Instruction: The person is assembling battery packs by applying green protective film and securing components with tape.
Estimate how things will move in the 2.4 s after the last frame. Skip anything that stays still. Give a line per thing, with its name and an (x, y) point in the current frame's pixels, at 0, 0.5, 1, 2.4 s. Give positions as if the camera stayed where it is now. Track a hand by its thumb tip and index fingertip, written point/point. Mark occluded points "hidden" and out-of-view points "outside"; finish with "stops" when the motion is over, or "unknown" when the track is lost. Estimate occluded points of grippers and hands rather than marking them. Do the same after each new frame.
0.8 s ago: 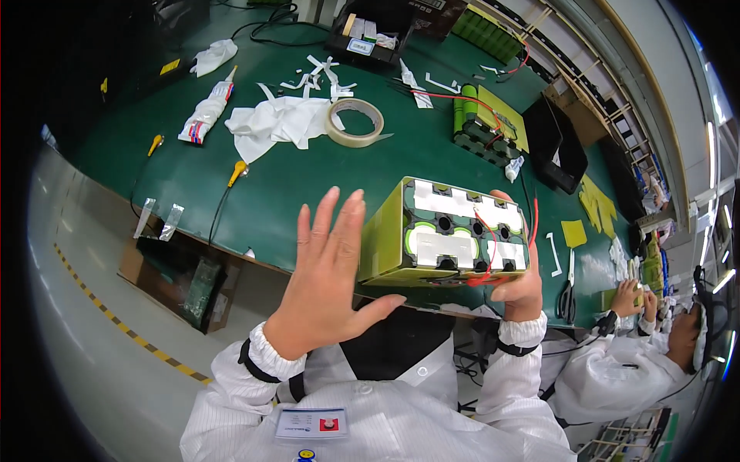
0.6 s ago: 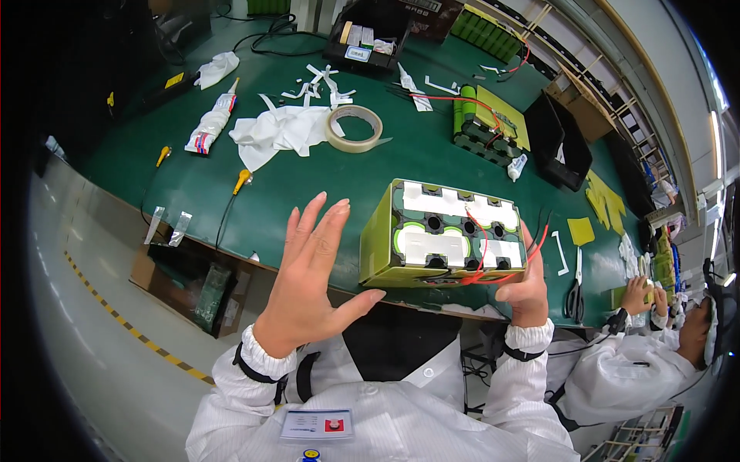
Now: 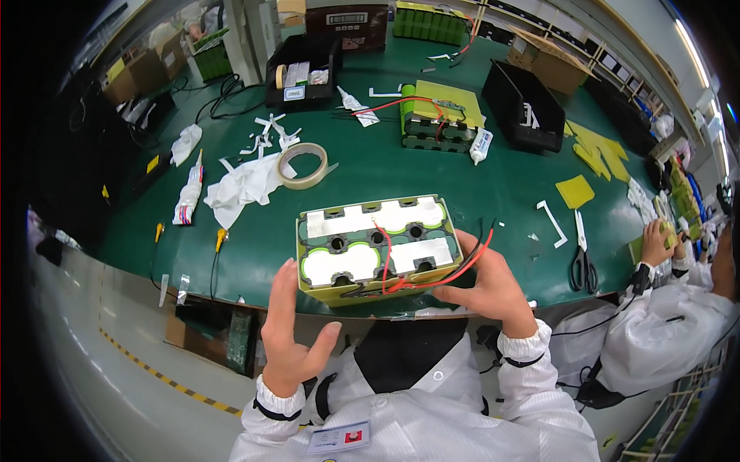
green battery pack with white pads on top and red and black wires: (377, 248) (340, 252) (367, 248) (355, 271)
left hand: (335, 328)/(296, 271) (309, 311)/(257, 247) (306, 301)/(265, 201) (319, 330)/(269, 244)
right hand: (437, 296)/(443, 239) (455, 314)/(459, 305) (415, 280)/(438, 272) (447, 302)/(445, 279)

